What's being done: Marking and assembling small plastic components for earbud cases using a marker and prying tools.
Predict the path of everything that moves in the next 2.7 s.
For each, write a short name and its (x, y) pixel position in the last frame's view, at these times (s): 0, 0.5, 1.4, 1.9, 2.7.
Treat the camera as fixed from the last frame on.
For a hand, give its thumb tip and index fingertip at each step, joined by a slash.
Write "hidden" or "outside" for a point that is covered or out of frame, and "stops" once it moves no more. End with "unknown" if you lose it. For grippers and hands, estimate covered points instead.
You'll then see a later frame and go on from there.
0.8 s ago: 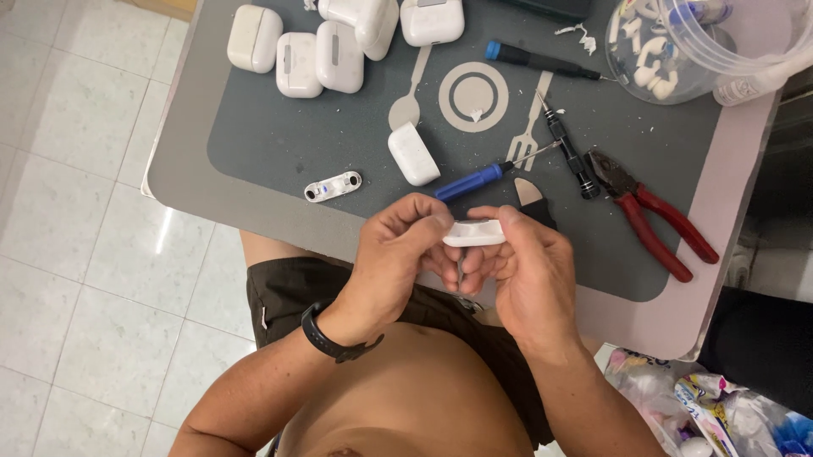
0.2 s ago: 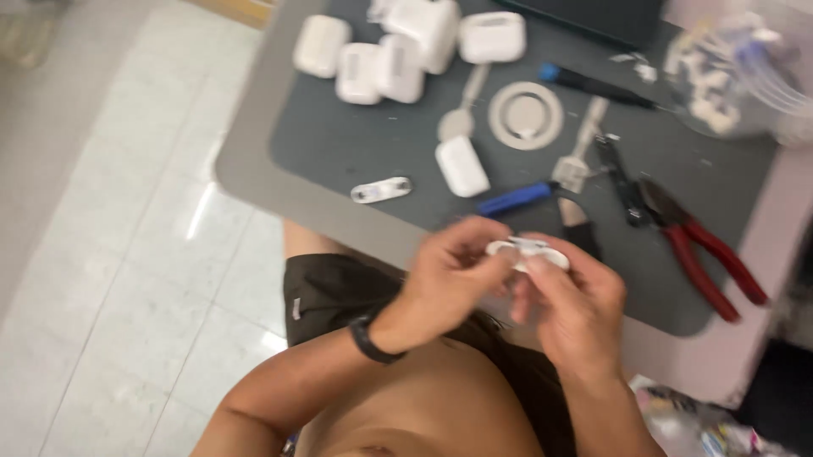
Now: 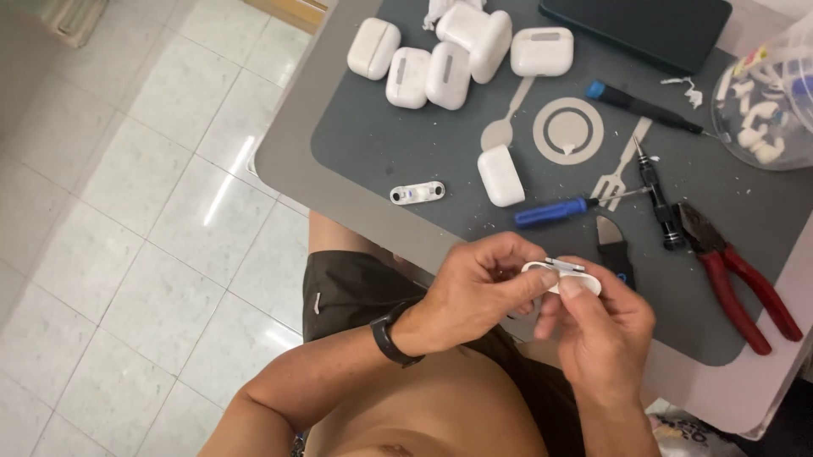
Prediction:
white earbud case lid: (561, 275) (376, 142) stops
white lidless earbud case body: (500, 175) (500, 175) (500, 175) (556, 192) (540, 257)
left hand: (555, 274)/(547, 279) (355, 131)/(356, 139) (495, 206)/(503, 154) (554, 233)/(583, 147) (554, 284)/(603, 234)
right hand: (564, 282)/(554, 267) outside/(346, 449) (405, 417)/(424, 425) (620, 314)/(603, 313) (551, 274)/(543, 266)

